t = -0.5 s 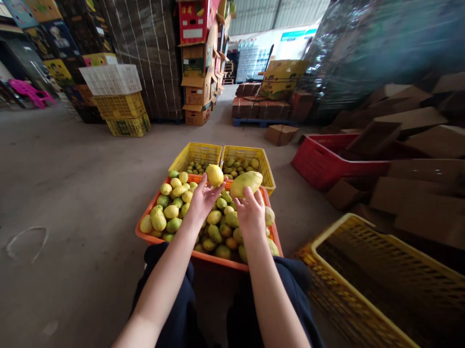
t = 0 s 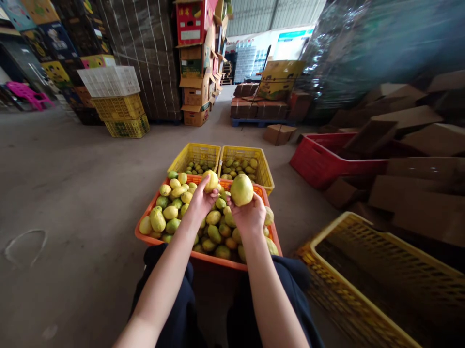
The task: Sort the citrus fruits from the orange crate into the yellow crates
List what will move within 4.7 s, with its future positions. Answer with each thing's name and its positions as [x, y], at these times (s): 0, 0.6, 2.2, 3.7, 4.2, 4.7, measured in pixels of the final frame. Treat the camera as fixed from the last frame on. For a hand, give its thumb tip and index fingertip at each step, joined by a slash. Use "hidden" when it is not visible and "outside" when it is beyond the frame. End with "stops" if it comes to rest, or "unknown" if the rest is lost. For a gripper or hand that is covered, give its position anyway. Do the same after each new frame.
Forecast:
pale bumpy lemon: [267, 216] [267, 216] [267, 216] [267, 216] [264, 212] [266, 192]
left hand: [209, 175]/[212, 175] [205, 182]/[213, 175] [208, 174]/[210, 169] [192, 203]/[193, 200] [193, 205]/[194, 203] unknown

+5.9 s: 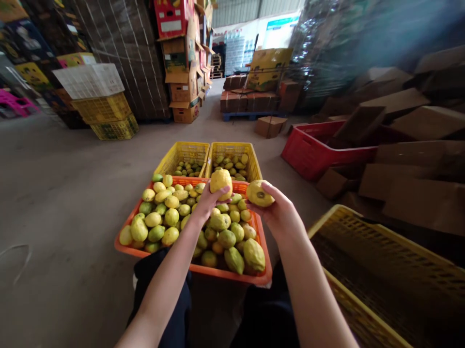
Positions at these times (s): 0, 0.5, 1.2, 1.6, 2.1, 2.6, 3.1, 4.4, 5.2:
pale bumpy lemon: [260, 193] [206, 204] [191, 195] [181, 193] [183, 196] [185, 193] [187, 185] [149, 187] [162, 190]
large ridged yellow lemon: [221, 184] [186, 188] [176, 198] [174, 190] [173, 188] [177, 187] [175, 193] [211, 182] [206, 186]
left hand: [232, 184]/[223, 179] [170, 177]/[189, 179] [161, 183]/[178, 191] [157, 176]/[168, 173] [158, 176]/[173, 174] [166, 177]/[177, 179] [162, 177]/[178, 181] [184, 187]/[170, 173] [197, 197]/[181, 175]
right hand: [258, 180]/[258, 184] [209, 192]/[204, 191] [204, 180]/[202, 183] [193, 185]/[192, 183] [196, 179]/[186, 202] [200, 178]/[190, 199] [189, 181]/[202, 187] [198, 187]/[211, 168] [199, 193]/[207, 174]

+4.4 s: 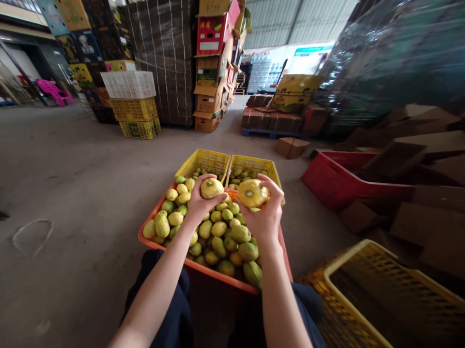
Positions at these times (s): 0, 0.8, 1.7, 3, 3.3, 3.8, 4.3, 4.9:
pale bumpy lemon: [211, 189] [220, 193] [222, 206] [209, 197] stops
large ridged yellow lemon: [252, 193] [245, 196] [246, 215] [248, 211] [250, 212] [245, 214] stops
left hand: [228, 194]/[214, 178] [239, 205]/[224, 182] [217, 193]/[222, 197] [202, 185]/[213, 187] [202, 188]/[216, 188] [203, 186]/[213, 187] [205, 189]/[217, 189] [205, 193]/[215, 188]
right hand: [240, 196]/[257, 180] [237, 201]/[250, 185] [243, 200]/[241, 204] [253, 197]/[248, 200] [253, 207]/[246, 200] [251, 201]/[243, 202] [249, 207]/[245, 204] [251, 210]/[246, 204]

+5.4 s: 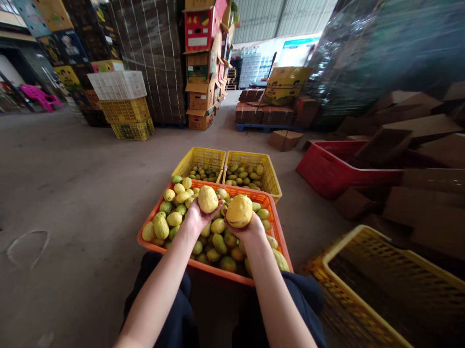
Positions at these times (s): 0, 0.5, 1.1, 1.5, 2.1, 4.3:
pale bumpy lemon: [208, 199] [210, 205] [216, 216] [214, 206] [212, 203] [211, 161]
large ridged yellow lemon: [239, 211] [245, 211] [242, 219] [237, 211] [234, 209] [307, 215]
left hand: [202, 195]/[211, 190] [205, 188]/[212, 194] [210, 198]/[213, 204] [209, 191]/[214, 190] [206, 197]/[211, 191] [193, 184]/[197, 182]
right hand: [241, 205]/[237, 200] [254, 199]/[249, 200] [248, 207]/[247, 208] [247, 200]/[243, 199] [241, 201]/[238, 200] [319, 212]/[310, 195]

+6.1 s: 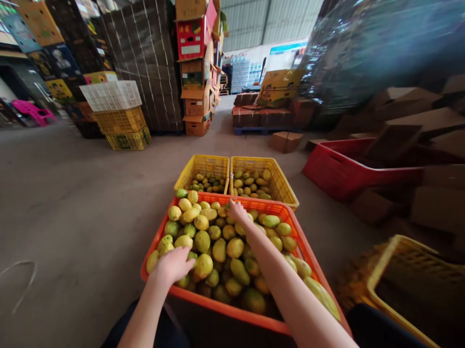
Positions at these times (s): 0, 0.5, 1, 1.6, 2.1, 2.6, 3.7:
large oval yellow-green lemon: [234, 206] [262, 182] [372, 251] [408, 257] [347, 242] [289, 220] [303, 230]
round yellow-green lemon: [261, 252] [261, 252] [261, 252] [265, 252] [259, 217] [246, 212] [227, 216]
left hand: [193, 259]/[192, 255] [206, 259]/[201, 254] [246, 254]/[239, 247] [259, 269]/[266, 249] [274, 231]/[256, 210] [260, 220]/[240, 198] [205, 199]/[226, 207]
right hand: [226, 212]/[227, 202] [258, 177]/[256, 173] [362, 235]/[346, 232] [387, 240]/[369, 236] [324, 229]/[322, 224] [275, 222]/[279, 203] [298, 216]/[284, 210]

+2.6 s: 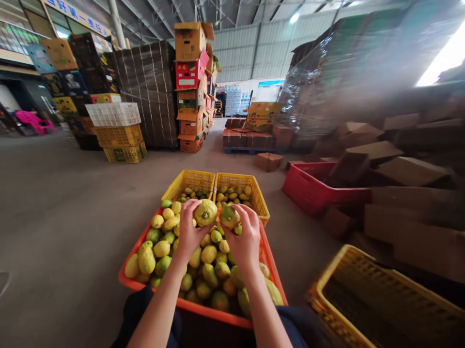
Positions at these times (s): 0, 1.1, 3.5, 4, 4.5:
large oval yellow-green lemon: [230, 217] [230, 218] [208, 239] [221, 228] [225, 231]
round yellow-green lemon: [206, 213] [195, 217] hidden [199, 217] [188, 212]
left hand: [215, 219]/[201, 202] [177, 202]/[196, 211] unknown
right hand: [227, 221]/[229, 206] [232, 212]/[230, 210] [208, 251]/[205, 227] [212, 228]/[225, 222] unknown

